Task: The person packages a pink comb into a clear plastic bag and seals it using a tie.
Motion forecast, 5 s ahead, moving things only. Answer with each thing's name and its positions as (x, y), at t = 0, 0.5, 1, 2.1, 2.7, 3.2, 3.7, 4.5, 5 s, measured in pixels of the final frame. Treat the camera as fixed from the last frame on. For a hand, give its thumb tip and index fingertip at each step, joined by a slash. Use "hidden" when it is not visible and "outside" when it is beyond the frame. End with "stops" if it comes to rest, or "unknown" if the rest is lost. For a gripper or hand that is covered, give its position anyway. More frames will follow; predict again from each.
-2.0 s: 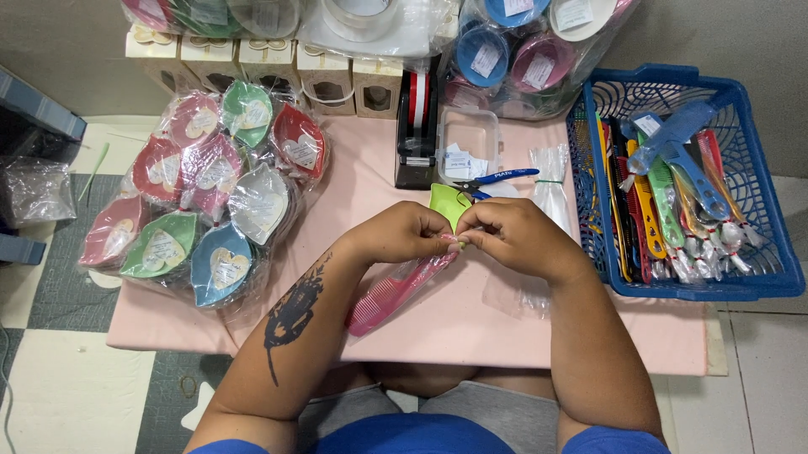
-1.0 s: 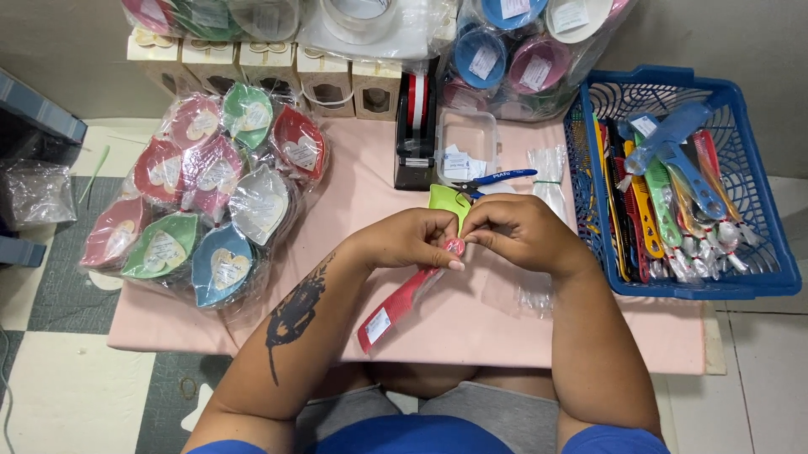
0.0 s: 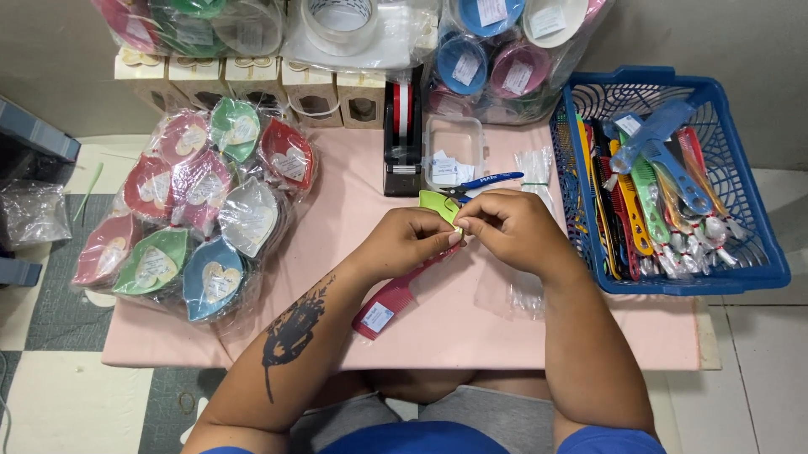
pink comb in clear plastic bag: (401, 286) (404, 282) (395, 278) (292, 276) (329, 248) stops
left hand: (459, 240)/(458, 246) (450, 225)/(451, 234) (444, 214)/(441, 229) (401, 227)/(400, 234) (425, 207)/(432, 193) (453, 210)/(453, 210) (449, 197)/(451, 172) (446, 199)/(451, 178) (446, 204)/(455, 183)
right hand: (462, 218)/(458, 223) (525, 178)/(520, 177) (488, 204)/(484, 186) (466, 218)/(461, 199) (471, 210)/(471, 176) (477, 206)/(478, 173) (488, 192)/(484, 169) (479, 204)/(485, 183) (476, 213)/(480, 190)

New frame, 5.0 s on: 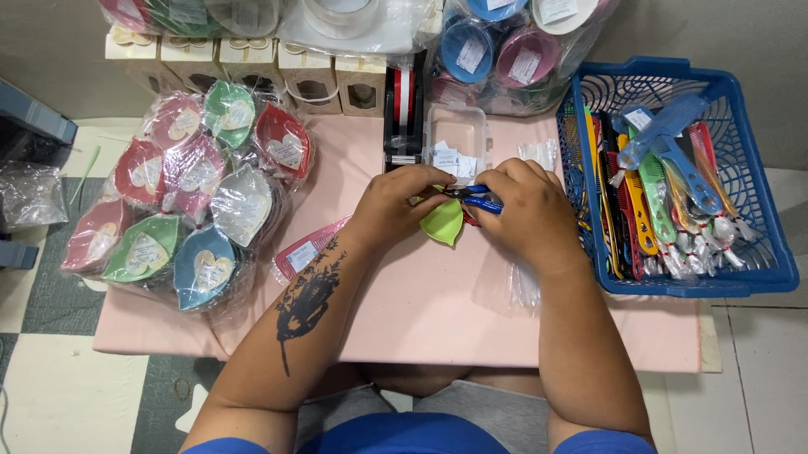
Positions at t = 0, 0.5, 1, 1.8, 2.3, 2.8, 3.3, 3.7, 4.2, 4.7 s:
right hand: (473, 207)/(479, 183) (475, 203)/(479, 184) (478, 201)/(479, 187) (478, 203)/(482, 189) (485, 209)/(490, 198) (482, 208)/(488, 204) stops

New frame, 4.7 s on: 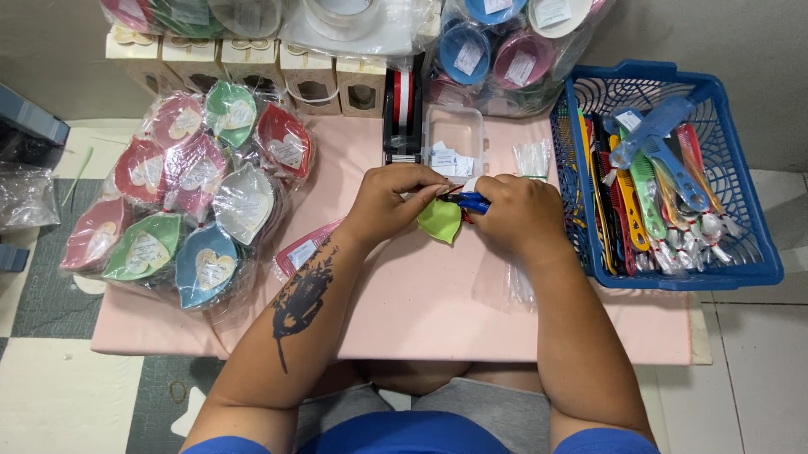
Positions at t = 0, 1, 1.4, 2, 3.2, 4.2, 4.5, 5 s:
pink comb in clear plastic bag: (319, 238) (319, 238) (319, 238) (319, 238) (285, 257) (402, 221) (405, 219) (409, 221)
blue-handled cutting pliers: (468, 199) (475, 185) (471, 186) (476, 181) (443, 180) stops
thin red twist tie: (448, 188) (432, 164) (436, 170) (441, 175) (445, 185) hidden hidden hidden
left hand: (444, 186)/(449, 182) (426, 165)/(431, 161) (429, 169)/(434, 163) (433, 174)/(433, 169) (386, 209)/(377, 198) (425, 232)/(421, 215) (431, 226)/(429, 214) (422, 227)/(422, 225)
right hand: (470, 211)/(484, 206) (469, 197)/(487, 174) (468, 206)/(472, 173) (470, 191)/(473, 162) (464, 184)/(452, 186) (437, 221)/(437, 216) (441, 214)/(441, 212) (432, 232)/(434, 200)

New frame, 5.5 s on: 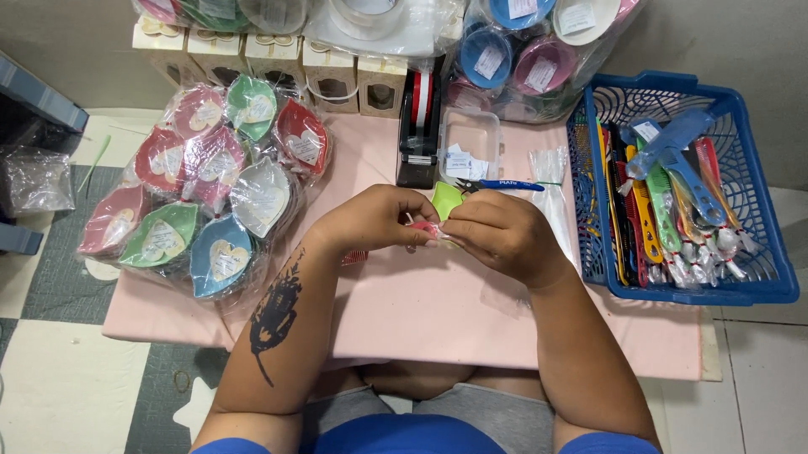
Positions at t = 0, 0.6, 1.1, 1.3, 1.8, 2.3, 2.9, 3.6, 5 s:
pink comb in clear plastic bag: (419, 230) (420, 221) (417, 212) (418, 210) (426, 212) (432, 228) (422, 223) (417, 221) (438, 211)
left hand: (432, 243)/(433, 228) (436, 236)/(435, 209) (435, 227)/(428, 214) (439, 224)/(434, 206) (441, 213)/(436, 208) (438, 219)/(440, 225) (439, 235)/(438, 226) (441, 233)/(438, 224) (437, 209)/(441, 204)
right hand: (447, 231)/(443, 226) (450, 225)/(447, 219) (448, 227)/(452, 203) (453, 216)/(453, 209) (457, 212)/(455, 208) (453, 222)/(451, 206) (449, 235)/(449, 217) (452, 224)/(446, 220) (452, 221)/(455, 194)

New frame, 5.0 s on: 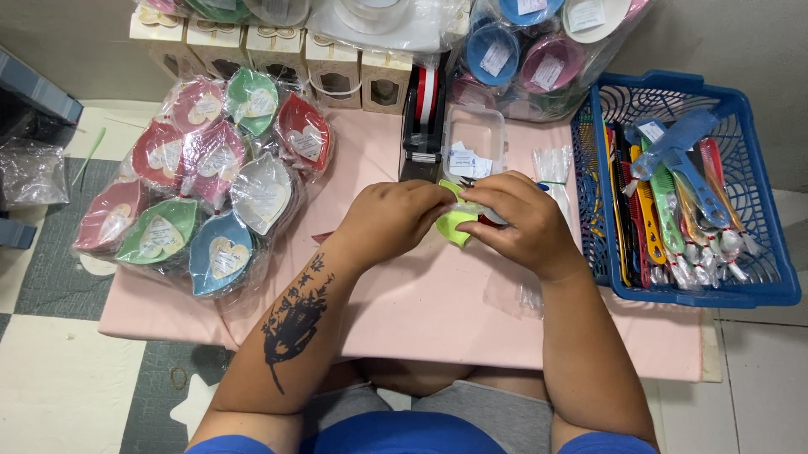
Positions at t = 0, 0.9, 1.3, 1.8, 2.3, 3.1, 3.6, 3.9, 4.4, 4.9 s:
pink comb in clear plastic bag: (444, 211) (440, 215) (396, 262) (438, 218) (338, 218) (340, 215) (338, 214) (339, 213) (347, 213) (346, 213)
left hand: (441, 208)/(446, 202) (449, 222)/(453, 200) (453, 230)/(458, 222) (458, 228)/(460, 202) (451, 219)/(447, 203) (451, 212)/(453, 207) (446, 198)/(450, 192) (447, 196)/(452, 190) (457, 209)/(461, 206) (457, 210)/(458, 209)
right hand: (457, 220)/(460, 193) (465, 210)/(463, 209) (462, 217)/(460, 217) (467, 215)/(467, 212) (465, 204)/(462, 199) (467, 201)/(465, 200) (486, 187)/(483, 179) (487, 188)/(490, 177) (475, 196)/(478, 186) (465, 205)/(466, 196)

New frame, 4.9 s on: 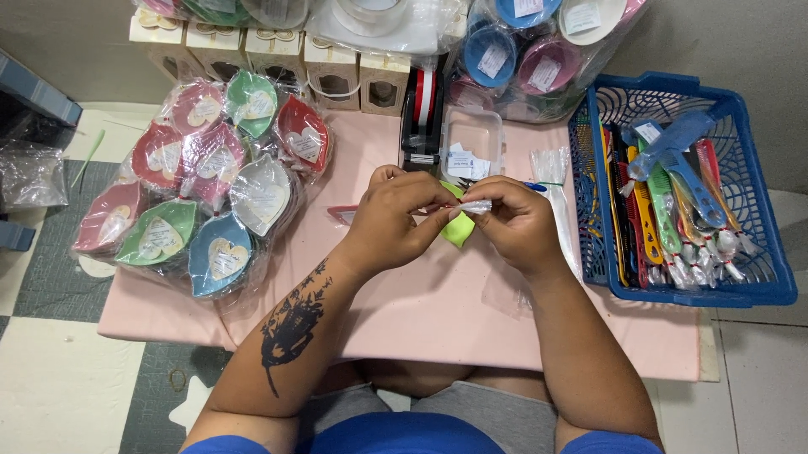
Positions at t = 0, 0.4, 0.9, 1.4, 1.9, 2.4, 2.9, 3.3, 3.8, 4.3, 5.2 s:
pink comb in clear plastic bag: (345, 214) (424, 213) (426, 211) (427, 210) (425, 209) (426, 206) (424, 205) (426, 205) (345, 215) (335, 237) (446, 219)
left hand: (455, 211)/(456, 210) (454, 215)/(461, 205) (454, 216)/(463, 198) (449, 215)/(455, 207) (450, 214)/(453, 205) (455, 211)/(458, 202) (452, 206)/(458, 191) (456, 205)/(464, 191) (454, 207)/(463, 202) (449, 208)/(460, 212) (456, 218)/(451, 214)

